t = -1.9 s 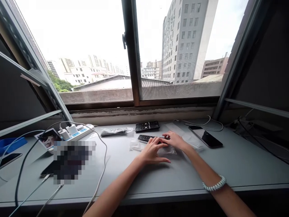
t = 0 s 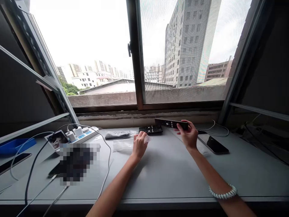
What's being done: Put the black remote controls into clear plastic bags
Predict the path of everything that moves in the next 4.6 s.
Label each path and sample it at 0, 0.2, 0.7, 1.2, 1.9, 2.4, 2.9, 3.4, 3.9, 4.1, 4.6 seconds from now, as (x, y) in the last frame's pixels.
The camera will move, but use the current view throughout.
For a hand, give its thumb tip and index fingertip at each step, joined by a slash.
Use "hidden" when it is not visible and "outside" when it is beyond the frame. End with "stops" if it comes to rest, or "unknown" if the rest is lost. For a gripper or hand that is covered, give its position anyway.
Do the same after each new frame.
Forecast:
black remote control: (172, 124) (172, 126) (172, 134) (171, 136) (159, 144) (158, 142) (162, 135) (156, 138) (151, 144) (149, 147) (147, 146)
clear plastic bag: (128, 144) (128, 145) (133, 144) (132, 148) (130, 151) (136, 148) (144, 141) (146, 141) (151, 144) stops
left hand: (145, 138)/(148, 137) (148, 139)/(149, 135) (152, 141)/(154, 136) (160, 147)/(156, 143) (157, 148)/(155, 145) (161, 150)/(155, 136) (154, 143)/(154, 134) (156, 143)/(155, 133) (162, 147)/(161, 137) (164, 148)/(162, 138) (162, 148)/(161, 139)
right hand: (178, 125)/(180, 123) (182, 123)/(183, 123) (181, 125)/(182, 125) (177, 126)/(179, 125) (163, 137)/(164, 136) (165, 136)/(160, 134) (176, 127)/(166, 128) (169, 132)/(165, 131) (164, 139)/(161, 139) (163, 142)/(160, 141) (166, 146)/(160, 136)

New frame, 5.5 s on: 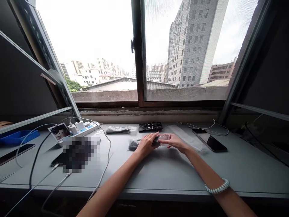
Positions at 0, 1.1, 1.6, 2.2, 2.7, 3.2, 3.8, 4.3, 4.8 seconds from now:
black remote control: (144, 143) (145, 142) (128, 142) (118, 138) (117, 137) stops
clear plastic bag: (148, 142) (147, 142) (132, 140) (120, 138) (119, 137) stops
clear plastic bag: (186, 136) (186, 136) (186, 136) (186, 136) (182, 134) (180, 133) (179, 132) (152, 141) (153, 143)
left hand: (159, 145)/(160, 133) (160, 148)/(161, 136) (144, 140)/(145, 133) (136, 136)/(130, 132) (134, 135)/(127, 128) (151, 143)/(149, 135) (146, 140)/(140, 133) (134, 135)/(138, 130) (144, 131)/(145, 126)
right hand: (160, 141)/(157, 137) (160, 139)/(160, 139) (163, 136)/(162, 135) (164, 137)/(162, 136) (181, 137)/(178, 136) (182, 137)/(180, 137) (181, 131)/(183, 133) (160, 146)/(161, 147) (157, 147)/(156, 147)

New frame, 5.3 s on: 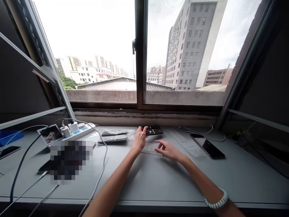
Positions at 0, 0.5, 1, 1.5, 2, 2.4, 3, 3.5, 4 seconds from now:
black remote control: (151, 132) (162, 136) (167, 132) (175, 131) (174, 132) (172, 127) (170, 125) (168, 129) (168, 129)
clear plastic bag: (153, 149) (153, 149) (153, 149) (151, 148) (143, 139) (143, 145) (139, 133) (146, 139) (144, 139)
left hand: (144, 136)/(148, 129) (153, 140)/(158, 134) (160, 140)/(159, 134) (164, 158)/(164, 148) (154, 134)/(153, 136) (154, 140)/(159, 145) (142, 131)/(145, 134) (156, 148)/(159, 148) (151, 144)/(155, 147)
right hand: (155, 149)/(154, 143) (172, 131)/(173, 133) (178, 129)/(175, 130) (175, 131)/(175, 131) (172, 135)/(171, 131) (172, 132)/(173, 125) (173, 132)/(172, 124) (173, 136)/(170, 128) (172, 136)/(170, 127)

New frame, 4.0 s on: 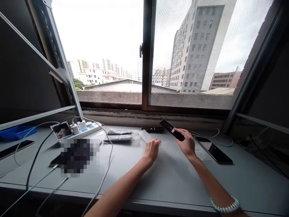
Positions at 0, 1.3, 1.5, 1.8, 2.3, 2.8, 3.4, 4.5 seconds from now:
black remote control: (173, 130) (169, 136) (171, 135) (173, 134) (172, 131) (172, 133) (171, 131) (172, 139)
clear plastic bag: (149, 138) (143, 135) (145, 131) (136, 125) (141, 140) (133, 142) (134, 143) (137, 151)
left hand: (155, 144)/(159, 147) (152, 139)/(154, 139) (152, 137)/(156, 133) (153, 136)/(149, 126) (158, 147)/(155, 145) (148, 136)/(151, 126) (153, 137)/(154, 138) (160, 146)/(159, 143)
right hand: (177, 137)/(174, 129) (171, 142)/(171, 134) (173, 140)/(174, 133) (174, 139)/(176, 133) (175, 134)/(175, 131) (180, 132)/(178, 130) (174, 137)/(169, 135) (182, 130)/(181, 131)

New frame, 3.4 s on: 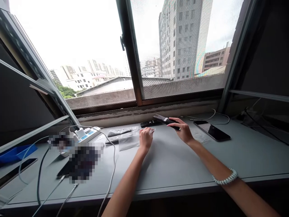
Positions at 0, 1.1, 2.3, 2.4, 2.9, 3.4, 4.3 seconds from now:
black remote control: (168, 122) (171, 129) (163, 132) (166, 130) (163, 127) (161, 129) (150, 142)
clear plastic bag: (134, 140) (137, 148) (147, 140) (150, 137) (152, 132) (155, 132) (151, 141)
left hand: (152, 131)/(154, 131) (160, 138)/(159, 136) (162, 140)/(159, 129) (158, 137)/(157, 131) (159, 135)/(158, 125) (161, 134)/(159, 123) (166, 141)/(164, 136)
right hand: (172, 126)/(167, 126) (178, 119)/(177, 120) (172, 121)/(167, 125) (176, 118)/(169, 122) (174, 118)/(165, 123) (170, 120)/(168, 120) (162, 134)/(164, 126)

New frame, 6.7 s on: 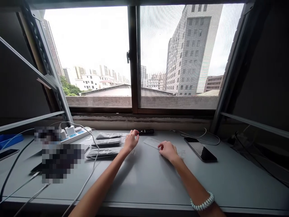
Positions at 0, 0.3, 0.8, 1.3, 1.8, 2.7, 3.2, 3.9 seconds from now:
black remote control: (144, 132) (144, 132) (144, 132) (144, 132) (143, 132) (158, 137) (166, 133) (164, 134)
clear plastic bag: (160, 147) (161, 146) (162, 146) (152, 148) (149, 151) (152, 153) (149, 153) (139, 150)
left hand: (138, 135)/(139, 134) (139, 149)/(140, 141) (133, 157)/(124, 152) (133, 144)/(126, 143) (146, 132)/(142, 127) (153, 145)/(154, 135) (160, 160)/(162, 152) (146, 148)/(147, 148)
right hand: (163, 151)/(159, 148) (164, 150)/(160, 148) (164, 151)/(160, 148) (157, 153)/(151, 153) (156, 156)/(150, 156) (162, 132)/(162, 139) (175, 132)/(173, 133) (175, 134)/(172, 133)

